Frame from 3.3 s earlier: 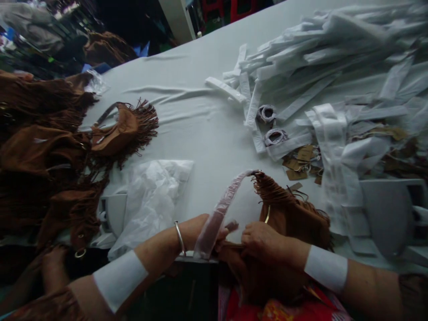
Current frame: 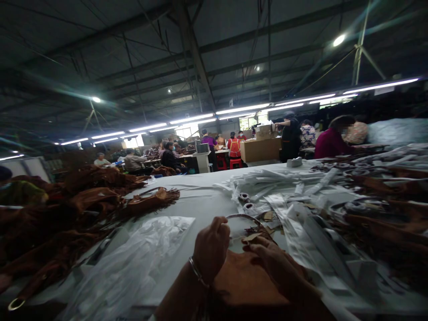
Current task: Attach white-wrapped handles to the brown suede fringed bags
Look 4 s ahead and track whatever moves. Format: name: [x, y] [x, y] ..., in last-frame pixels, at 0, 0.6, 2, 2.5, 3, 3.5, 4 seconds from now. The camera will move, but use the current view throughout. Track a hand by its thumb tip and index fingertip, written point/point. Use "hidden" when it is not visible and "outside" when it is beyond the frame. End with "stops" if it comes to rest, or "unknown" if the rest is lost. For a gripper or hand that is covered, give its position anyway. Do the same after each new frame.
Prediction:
brown suede fringed bag: [244, 285] [244, 285] [226, 267] [223, 263] stops
cardboard hang tag with string: [251, 238] [238, 257] hidden hidden hidden hidden hidden
left hand: [226, 233]/[229, 235] [224, 219]/[224, 222] [207, 232]/[209, 239] [207, 232]/[210, 237] [207, 233]/[209, 236] [207, 234]/[210, 237] [201, 227]/[204, 229]
right hand: [251, 244]/[246, 243] [236, 254]/[230, 239] [216, 231]/[218, 234] [212, 232]/[210, 236] [211, 234]/[210, 237] [208, 234]/[207, 237] [218, 241]/[216, 241]

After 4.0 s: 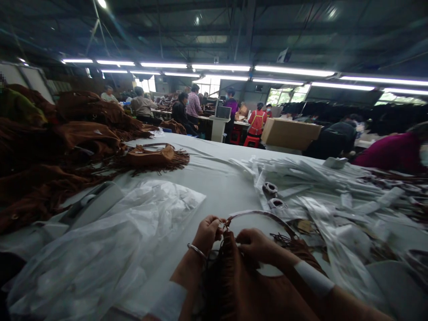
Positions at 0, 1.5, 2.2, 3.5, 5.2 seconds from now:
brown suede fringed bag: [249, 290] [236, 282] [236, 282] [236, 279] outside
left hand: [221, 221]/[223, 223] [215, 213]/[214, 212] [213, 211]/[211, 211] [218, 225]/[224, 220] [250, 250]/[248, 248]
right hand: [242, 248]/[237, 244] [226, 220]/[222, 217] [218, 221]/[220, 230] [228, 220]/[225, 217] unknown

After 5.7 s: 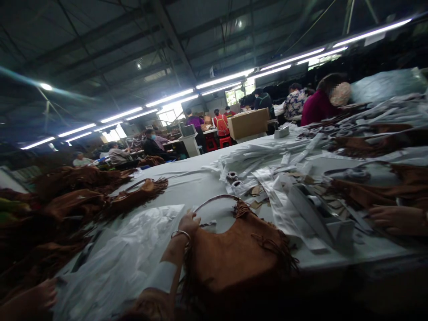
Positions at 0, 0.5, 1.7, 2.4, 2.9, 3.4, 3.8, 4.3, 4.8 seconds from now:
brown suede fringed bag: [234, 254] [236, 256] [226, 252] [232, 247] [244, 220] [244, 215] [223, 244] [216, 261] [215, 260]
coiled white-wrapped strap: [236, 185] [236, 185] [236, 185] [236, 185] [234, 184] [230, 171] [225, 224] [215, 220] [215, 217]
left hand: [199, 219]/[198, 216] [199, 213]/[198, 219] [216, 203]/[215, 206] [213, 210]/[209, 213] [217, 203]/[215, 213] [219, 204]/[213, 210] [215, 199]/[211, 205] [210, 211]/[206, 211] [208, 209]/[208, 208]

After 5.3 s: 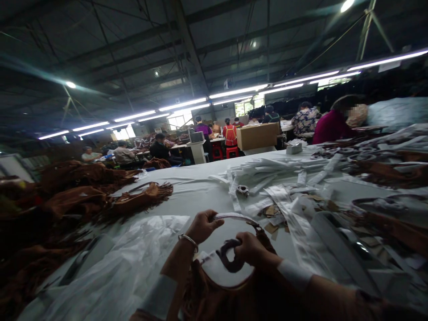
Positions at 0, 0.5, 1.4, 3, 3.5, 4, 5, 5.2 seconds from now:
coiled white-wrapped strap: [231, 255] [223, 241] [226, 240] [226, 235] [225, 230] stops
left hand: [224, 220]/[220, 221] [226, 238]/[220, 236] [223, 240]/[222, 239] [231, 224]/[227, 237] [227, 218]/[225, 232] [228, 215]/[227, 231] [224, 217]/[221, 220] [226, 224]/[221, 227]
right hand: [239, 250]/[237, 248] [223, 233]/[226, 233] [223, 238]/[222, 241] [224, 233]/[224, 235] [227, 237]/[227, 237] [225, 233]/[224, 234] unknown

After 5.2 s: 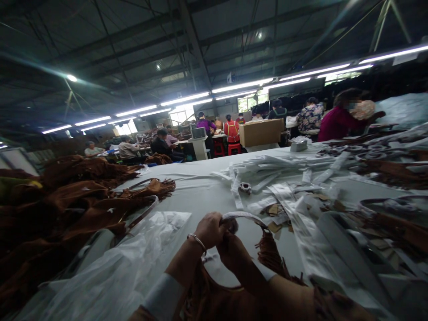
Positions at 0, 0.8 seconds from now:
brown suede fringed bag: [227, 301] [236, 300]
left hand: [228, 224]/[223, 226] [231, 223]/[231, 233]
right hand: [212, 236]/[212, 234] [232, 226]/[228, 224]

